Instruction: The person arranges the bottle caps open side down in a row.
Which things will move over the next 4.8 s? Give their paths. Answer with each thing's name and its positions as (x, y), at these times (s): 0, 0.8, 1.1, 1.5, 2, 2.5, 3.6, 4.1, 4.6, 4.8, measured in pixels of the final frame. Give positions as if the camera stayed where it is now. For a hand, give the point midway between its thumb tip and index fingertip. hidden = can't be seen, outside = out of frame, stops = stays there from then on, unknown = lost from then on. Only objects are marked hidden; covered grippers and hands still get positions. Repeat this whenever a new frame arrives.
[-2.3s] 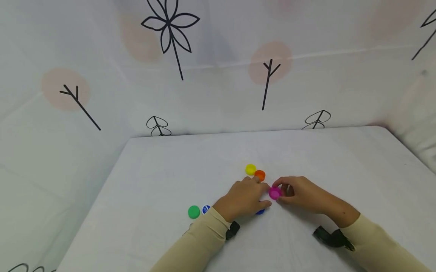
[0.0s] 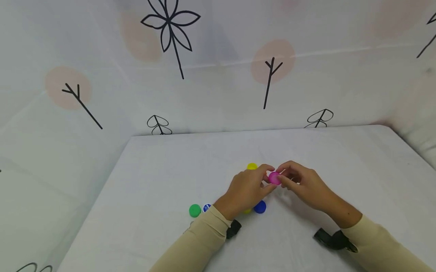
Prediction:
magenta bottle cap: (275, 178) (273, 178) (273, 179) (274, 183) (274, 184) (275, 182) (274, 175) (273, 182) (273, 194) (273, 198)
left hand: (282, 180) (280, 181) (281, 183) (282, 186) (282, 188) (281, 186) (281, 179) (280, 185) (279, 199) (279, 202)
right hand: (282, 178) (279, 179) (280, 181) (280, 184) (279, 185) (281, 185) (284, 178) (282, 183) (282, 197) (282, 200)

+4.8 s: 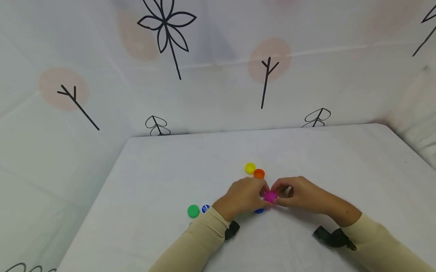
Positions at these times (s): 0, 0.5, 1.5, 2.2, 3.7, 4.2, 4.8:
left hand: (276, 202) (276, 205) (267, 182) (267, 187) (268, 168) (268, 167) (271, 171)
right hand: (280, 200) (280, 206) (273, 177) (271, 182) (271, 171) stops

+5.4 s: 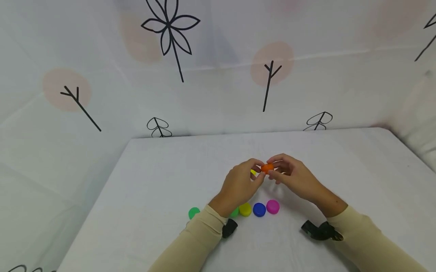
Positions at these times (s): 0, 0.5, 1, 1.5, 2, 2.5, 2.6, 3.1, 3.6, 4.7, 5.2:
orange bottle cap: (267, 168) (267, 168) (271, 170) (284, 182) (284, 194) (285, 200) (285, 201) (285, 203) stops
left hand: (272, 171) (273, 171) (277, 174) (288, 184) (289, 198) (288, 204) (289, 205) (289, 208) (290, 210) (289, 203) (286, 191)
right hand: (274, 168) (272, 170) (277, 174) (289, 186) (290, 199) (291, 205) (292, 205) (291, 205) (293, 206) (292, 203) (290, 193)

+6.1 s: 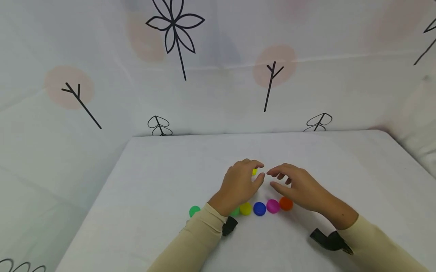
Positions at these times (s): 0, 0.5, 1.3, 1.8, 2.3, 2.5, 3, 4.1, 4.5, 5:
yellow bottle cap: (253, 172) (253, 172) (253, 172) (254, 172) (256, 168) (256, 167) (256, 167) (273, 172) (287, 181) (290, 191)
left hand: (271, 172) (261, 172) (260, 176) (261, 177) (260, 168) (260, 165) (260, 166) (276, 174) (289, 183) (292, 191)
right hand: (276, 182) (269, 177) (261, 172) (260, 174) (263, 171) (263, 170) (263, 166) (278, 175) (290, 183) (294, 194)

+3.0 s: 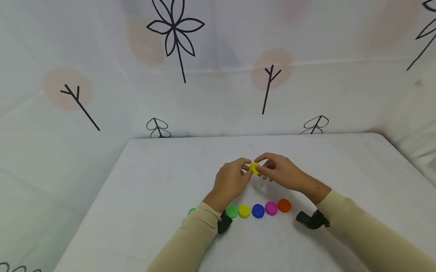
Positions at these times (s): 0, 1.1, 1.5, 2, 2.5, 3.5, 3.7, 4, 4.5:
yellow bottle cap: (255, 168) (272, 172) (285, 181) (289, 192) (291, 197) (299, 197) stops
left hand: (259, 168) (275, 175) (288, 184) (290, 192) (291, 196) (298, 202) (299, 205) (300, 202) (301, 198)
right hand: (262, 168) (276, 176) (288, 184) (292, 195) (293, 200) (301, 201) stops

